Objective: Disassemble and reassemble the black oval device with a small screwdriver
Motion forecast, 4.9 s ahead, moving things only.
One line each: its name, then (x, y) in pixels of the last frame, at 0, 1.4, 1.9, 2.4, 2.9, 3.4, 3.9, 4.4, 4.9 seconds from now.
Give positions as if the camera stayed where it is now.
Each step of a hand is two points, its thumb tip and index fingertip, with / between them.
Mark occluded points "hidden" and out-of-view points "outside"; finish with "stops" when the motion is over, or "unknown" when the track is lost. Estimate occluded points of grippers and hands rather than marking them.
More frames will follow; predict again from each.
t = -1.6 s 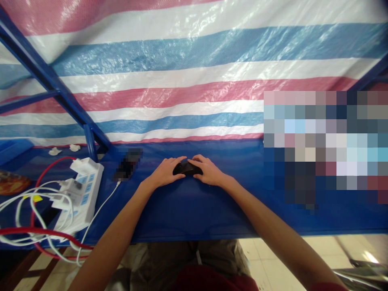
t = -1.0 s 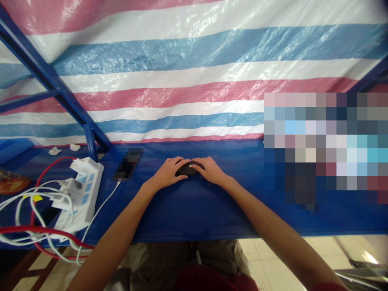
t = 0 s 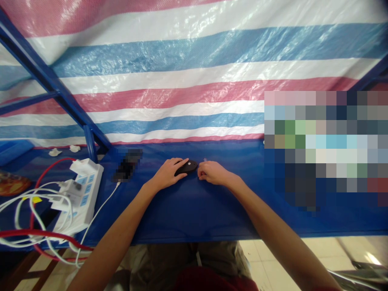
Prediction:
small red-collared screwdriver: (206, 167) (211, 174) (205, 164) (209, 154) (203, 156) stops
left hand: (186, 174)/(188, 159) (187, 175)/(191, 163) (189, 176)/(193, 165) stops
right hand: (202, 177)/(201, 180) (198, 167)/(196, 167) (203, 163)/(202, 157) (213, 150)/(216, 137) (203, 157)/(203, 147) (206, 156)/(203, 146) stops

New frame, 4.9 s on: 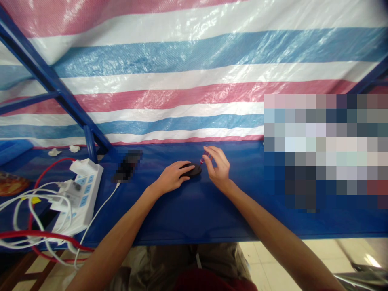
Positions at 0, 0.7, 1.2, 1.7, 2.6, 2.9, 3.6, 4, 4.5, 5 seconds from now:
small red-collared screwdriver: (202, 160) (202, 159) (202, 159) (202, 161) (203, 159) (202, 159) (204, 158) (210, 169) (204, 179) (204, 179)
left hand: (189, 177)/(195, 167) (189, 177)/(195, 167) (189, 177)/(195, 167) (189, 176)/(195, 167) (189, 176)/(196, 167) (189, 176)/(198, 168) (189, 176)/(199, 167) (190, 176)/(197, 169) (185, 174)/(190, 164) (184, 168)/(186, 162)
right hand: (207, 157)/(204, 149) (208, 158)/(204, 150) (207, 159)/(204, 150) (207, 158)/(204, 150) (208, 157)/(204, 147) (208, 156)/(204, 146) (208, 155)/(207, 143) (207, 156)/(205, 153) (194, 166)/(194, 160) (193, 166)/(191, 161)

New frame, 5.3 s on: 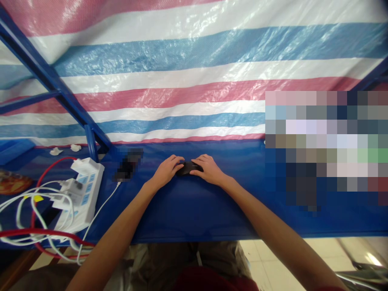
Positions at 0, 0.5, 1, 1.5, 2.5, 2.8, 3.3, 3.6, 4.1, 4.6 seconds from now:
small red-collared screwdriver: hidden hidden hidden hidden (207, 170) (211, 156) (204, 156) stops
left hand: (182, 164)/(185, 161) (183, 168)/(184, 166) (181, 165)/(185, 166) (186, 176)/(187, 164) (187, 173)/(193, 164) stops
right hand: (190, 173)/(190, 161) (190, 173)/(190, 161) (190, 173)/(190, 161) (190, 172)/(190, 162) (202, 163)/(200, 158) (213, 147)/(214, 138) (205, 155)/(205, 144) stops

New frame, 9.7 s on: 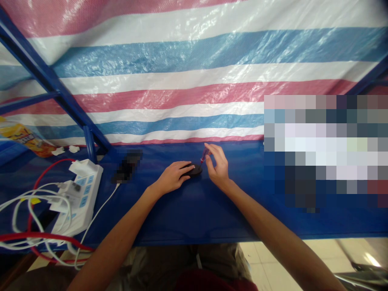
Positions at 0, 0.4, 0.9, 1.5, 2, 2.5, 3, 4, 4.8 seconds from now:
small red-collared screwdriver: (202, 158) (203, 159) (202, 159) (214, 156) (210, 172) (209, 173) (211, 185) stops
right hand: (209, 156)/(205, 144) (206, 156)/(205, 146) (206, 156)/(205, 145) (213, 149)/(212, 140) (205, 161)/(206, 160) (204, 161)/(205, 160) (195, 166)/(194, 158) (193, 168)/(189, 156) (198, 162)/(193, 157)

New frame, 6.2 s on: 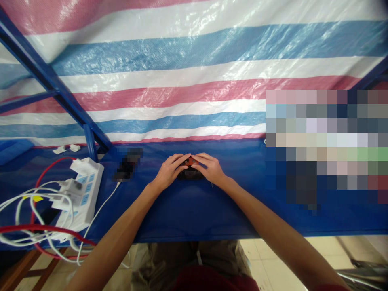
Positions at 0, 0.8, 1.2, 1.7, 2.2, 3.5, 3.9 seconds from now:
green and orange circuit board: (190, 162) (191, 161) (190, 159) (189, 160) (190, 162) (188, 171) (189, 172)
left hand: (185, 166)/(189, 155) (187, 166)/(188, 156) (187, 164)/(185, 156) (186, 164)/(186, 154) (189, 167)/(187, 158) (183, 172)/(184, 169) (187, 174)/(187, 170)
right hand: (194, 166)/(190, 158) (194, 162)/(192, 157) (194, 164)/(191, 155) (194, 164)/(191, 155) (193, 163)/(198, 172) (198, 158)/(198, 167) (198, 158)/(198, 167)

